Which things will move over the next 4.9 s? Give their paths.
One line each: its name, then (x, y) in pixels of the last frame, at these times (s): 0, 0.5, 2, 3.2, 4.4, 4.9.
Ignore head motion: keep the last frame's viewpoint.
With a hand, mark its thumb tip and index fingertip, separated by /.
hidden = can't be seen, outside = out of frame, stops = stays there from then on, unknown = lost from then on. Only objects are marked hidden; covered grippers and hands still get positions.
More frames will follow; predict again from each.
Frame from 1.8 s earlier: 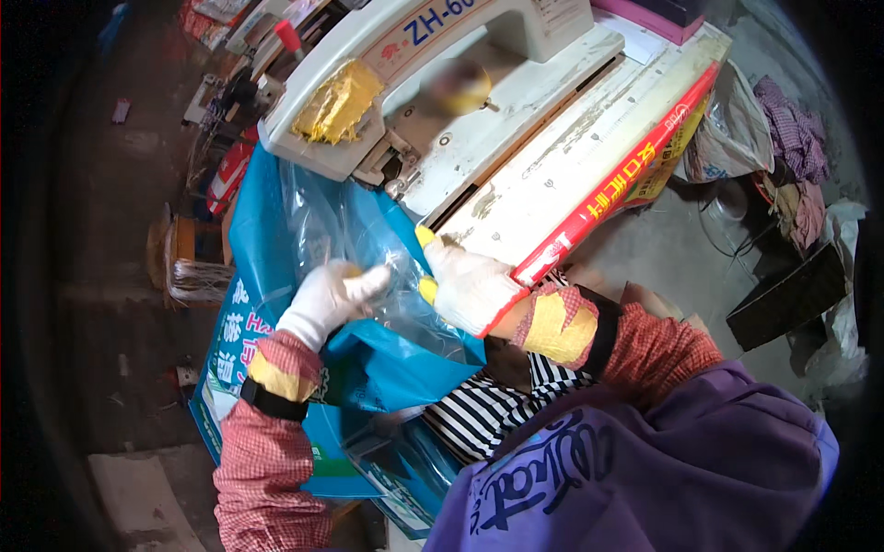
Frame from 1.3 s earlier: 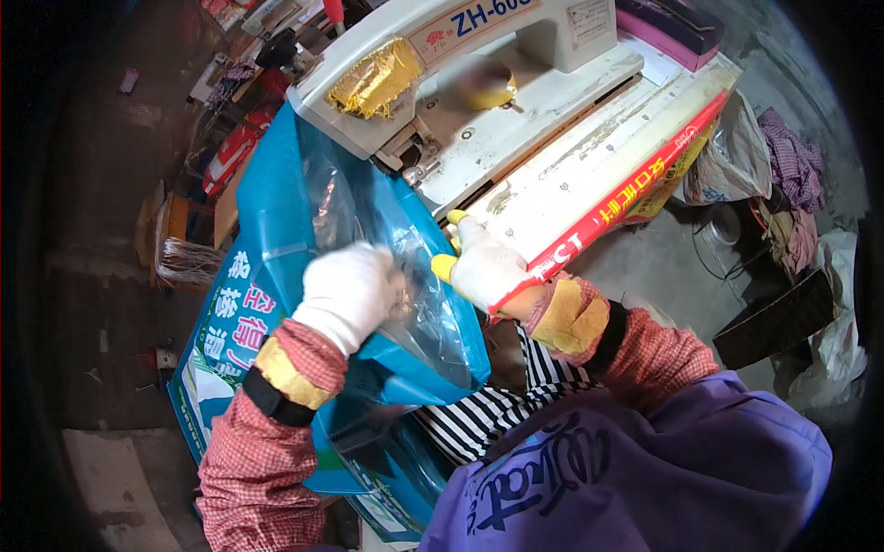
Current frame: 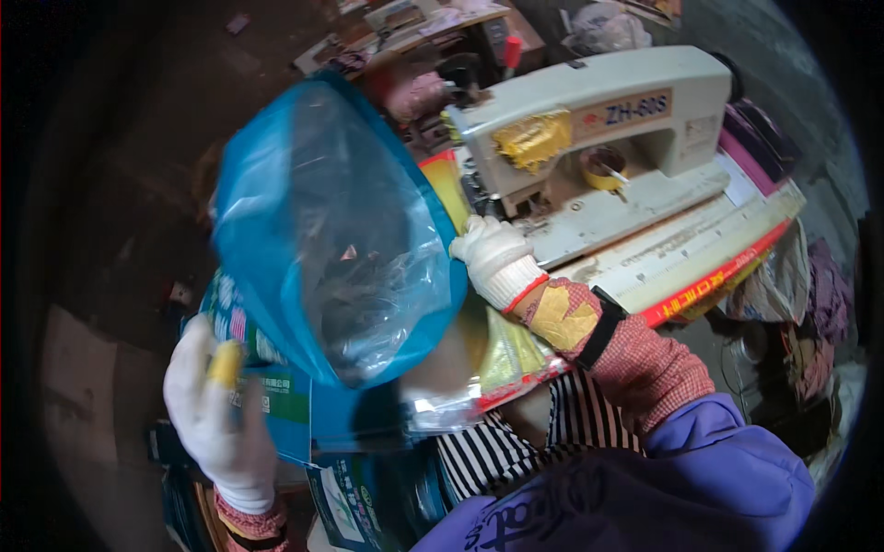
teal printed fertilizer bag with clear liner: (311, 248) (274, 238) (287, 363) (239, 473) (357, 526) (357, 503)
left hand: (241, 374)/(227, 345) (186, 273)/(207, 282) (373, 468)/(345, 466) outside/(383, 536) outside outside
right hand: (476, 252)/(472, 243) (483, 236)/(479, 185) (440, 340)/(422, 329) (444, 423)/(428, 417) (411, 439)/(416, 434) (431, 395)/(423, 387)

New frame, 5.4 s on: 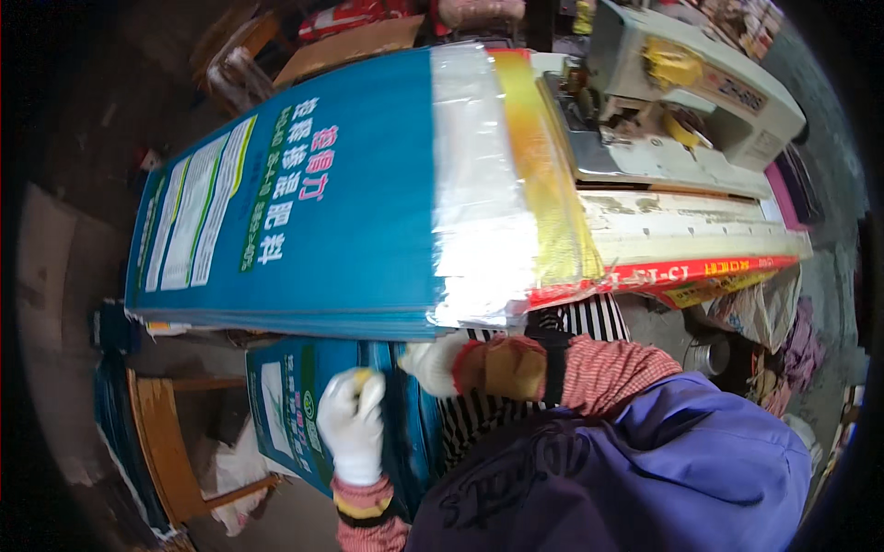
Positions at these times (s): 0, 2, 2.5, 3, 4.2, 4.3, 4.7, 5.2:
teal printed fertilizer bag with clear liner: (297, 186) (304, 214) (317, 282) (303, 295) (352, 226) (349, 226) (334, 260) (431, 297)
left hand: (374, 390)/(368, 392) (346, 393)/(331, 390) (478, 151)/(507, 102) (405, 61)/(436, 37) outside outside outside (521, 92)/(541, 81)
right hand: (427, 376)/(422, 368) (472, 70)/(435, 103) (375, 253)/(389, 180) (393, 231)/(394, 193) (600, 245)/(602, 212) (581, 248)/(577, 220) (554, 200)/(539, 196) (646, 299)/(642, 276)

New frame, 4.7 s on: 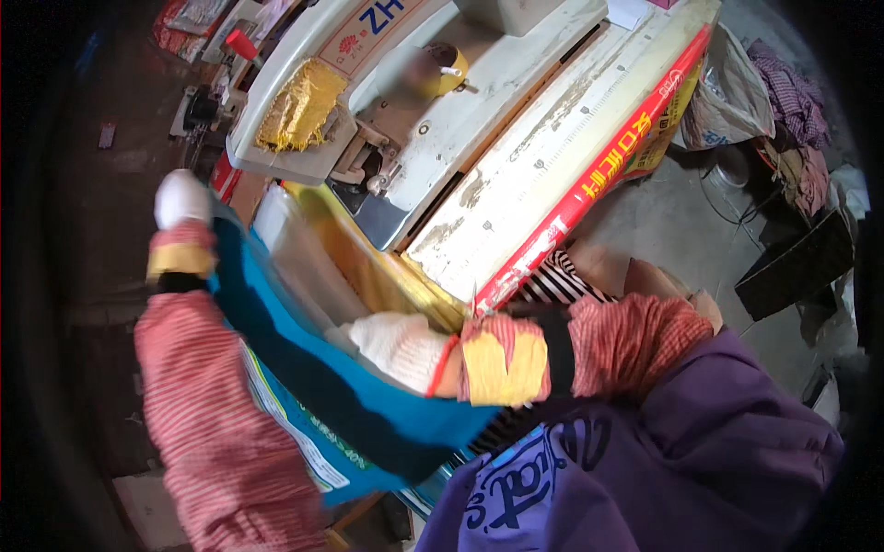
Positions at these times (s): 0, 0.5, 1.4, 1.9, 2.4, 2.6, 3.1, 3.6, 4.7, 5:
teal printed fertilizer bag with clear liner: (345, 407) (409, 364) (319, 335) (310, 256) (309, 310) (316, 318) (279, 282) (288, 315) (284, 286) (286, 331)
left hand: (194, 183)/(193, 184) (317, 203)/(315, 180) (238, 162)/(232, 152) (431, 285)/(430, 245) (359, 494)/(289, 479) (446, 499)/(434, 495) (366, 409)/(320, 394) (472, 443)/(452, 437) (381, 375)/(339, 363) (439, 435)/(413, 438)
right hand: (345, 352)/(344, 347) (518, 306)/(501, 284) (380, 248)/(393, 251) (408, 200)/(403, 190) (370, 207)/(368, 195) (410, 246)/(416, 247) (388, 268)/(392, 259) (386, 325)/(378, 308) (412, 256)/(401, 261) (402, 264)/(386, 270)

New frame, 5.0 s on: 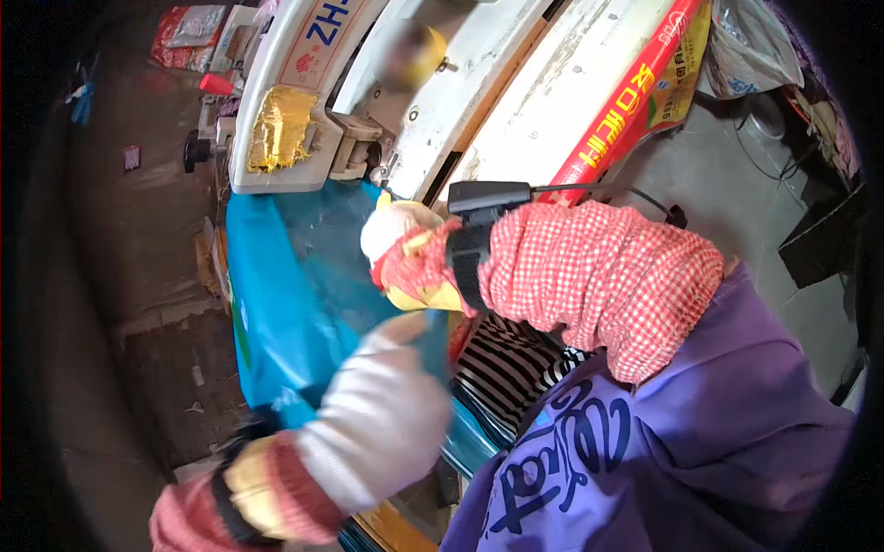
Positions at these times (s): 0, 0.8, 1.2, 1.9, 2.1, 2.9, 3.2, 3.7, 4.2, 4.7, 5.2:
teal printed fertilizer bag with clear liner: (304, 317) (315, 313) (284, 294) (245, 390) (221, 405) (256, 389) (322, 384) (338, 391) (324, 466) (345, 441) (344, 474)
left hand: (432, 409)/(409, 411) (282, 299)/(284, 274) (444, 312)/(434, 313) (277, 401)/(274, 399) (275, 422)/(234, 418) (309, 434)/(294, 430) (364, 464)/(353, 462) (478, 447)/(443, 455) (409, 488)/(420, 479) (438, 505)/(447, 483) (424, 522)/(434, 522)
right hand: (416, 242)/(401, 249) (395, 311)/(380, 306) (395, 223)/(406, 215) (378, 215)/(357, 206) (325, 290)/(310, 287) (375, 220)/(366, 210) (510, 395)/(496, 388) (519, 436)/(512, 434) (323, 376)/(317, 363) (372, 320)/(355, 317) (390, 322)/(384, 309)

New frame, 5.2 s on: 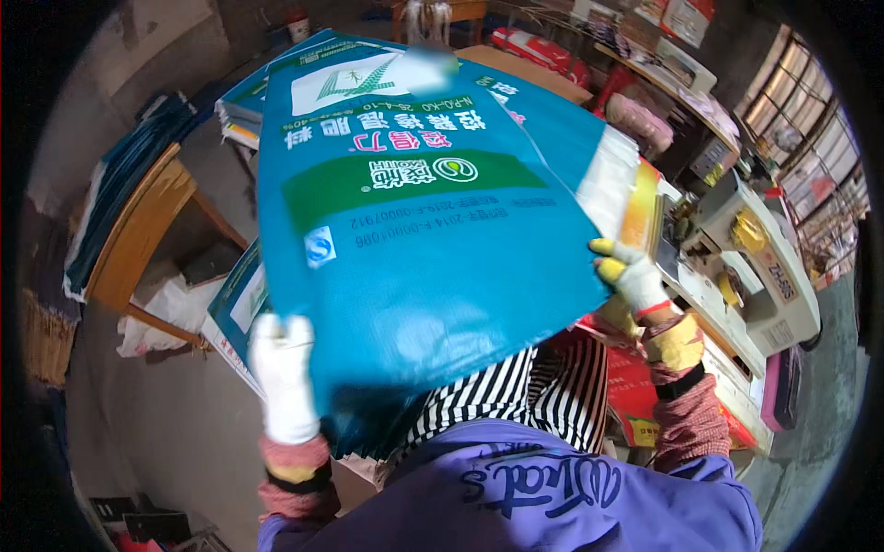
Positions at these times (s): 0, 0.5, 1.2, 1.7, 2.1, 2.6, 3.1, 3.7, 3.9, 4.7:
teal printed fertilizer bag with clear liner: (407, 172) (256, 244) (315, 307) (319, 317) (419, 328) stops
teal printed fertilizer bag with clear liner: (532, 117) (532, 117) (532, 117) (532, 117) (532, 117) (495, 125) (498, 122) (475, 118) (465, 120) (465, 139)
left hand: (302, 317)/(299, 330) (211, 375)/(217, 380) (300, 415)/(303, 421) (304, 379)/(292, 380) (567, 261)/(565, 241) (573, 240)/(571, 232) (538, 244)/(547, 243) (561, 243)/(556, 234) (566, 204)/(560, 204) (407, 88)/(384, 72)
right hand: (600, 258)/(594, 246) (394, 218)/(386, 210) (426, 249)/(431, 242) (439, 332)/(436, 319) (502, 360)/(488, 352) (619, 235)/(610, 227) (615, 242)/(595, 248) (568, 204)/(563, 219) (563, 177)/(560, 203) (565, 145)/(556, 145)

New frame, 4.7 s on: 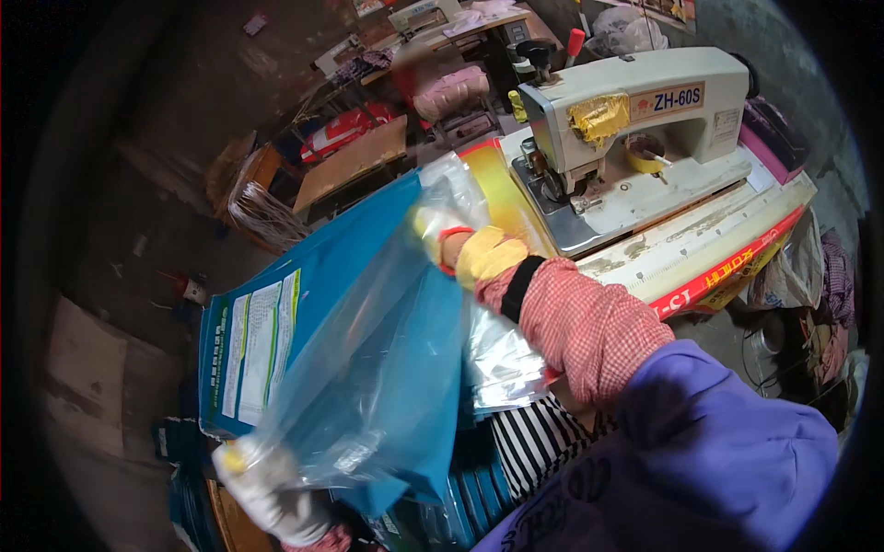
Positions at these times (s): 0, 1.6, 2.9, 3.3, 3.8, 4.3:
teal printed fertilizer bag with clear liner: (338, 345) (345, 348) (380, 410) (485, 384) (473, 381) (431, 318)
left hand: (260, 469)/(245, 466) (358, 94)/(356, 84) (387, 126)/(381, 126) (486, 207)/(496, 194) (482, 225)/(485, 222) (453, 121)/(445, 112)
right hand: (392, 253)/(389, 257) (417, 463)/(404, 465) (501, 337)/(489, 328) (631, 354)/(618, 352) (630, 350)/(629, 357) (545, 259)/(545, 259)

